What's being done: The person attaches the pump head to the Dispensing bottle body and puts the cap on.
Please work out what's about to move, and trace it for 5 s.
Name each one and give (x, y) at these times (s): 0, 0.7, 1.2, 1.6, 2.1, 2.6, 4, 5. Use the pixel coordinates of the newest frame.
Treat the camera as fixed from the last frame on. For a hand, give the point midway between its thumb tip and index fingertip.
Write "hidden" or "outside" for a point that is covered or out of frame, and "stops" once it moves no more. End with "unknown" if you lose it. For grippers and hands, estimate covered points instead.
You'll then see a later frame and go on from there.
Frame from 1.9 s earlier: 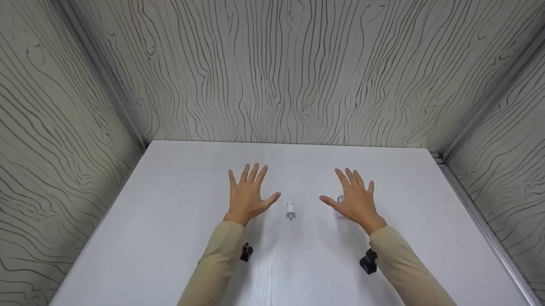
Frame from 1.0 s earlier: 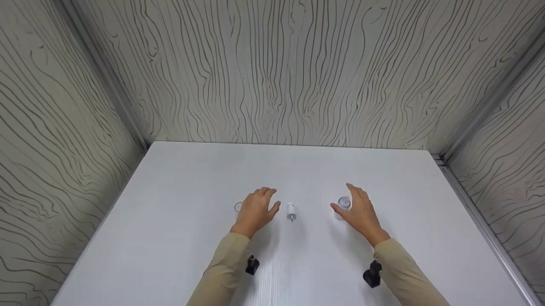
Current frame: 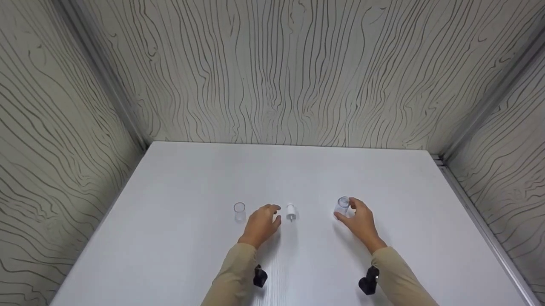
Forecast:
white pump head: (291, 212) (291, 212) (291, 212) (291, 212) (290, 210) (291, 208) (289, 205) (283, 204)
clear dispensing bottle body: (341, 207) (341, 207) (342, 207) (342, 207) (342, 207) (342, 207) (333, 209) (317, 211)
left hand: (286, 220) (290, 221) (292, 221) (294, 218) (297, 218) (298, 218) (295, 215) (290, 213)
right hand: (350, 214) (349, 219) (347, 220) (347, 220) (347, 219) (348, 219) (338, 222) (323, 225)

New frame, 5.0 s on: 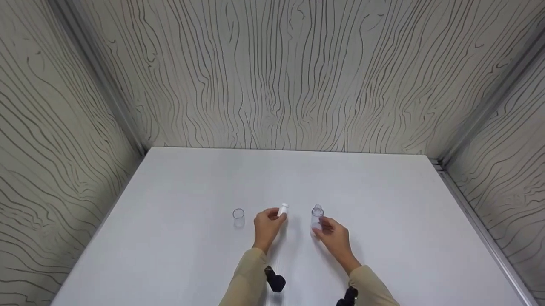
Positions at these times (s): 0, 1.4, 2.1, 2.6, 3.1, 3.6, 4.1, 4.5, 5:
clear dispensing bottle body: (317, 218) (303, 223) (302, 225) stops
left hand: (290, 219) (289, 213) (292, 211) (293, 213) (296, 214) (298, 216) (300, 219) stops
right hand: (323, 231) (310, 237) (309, 239) stops

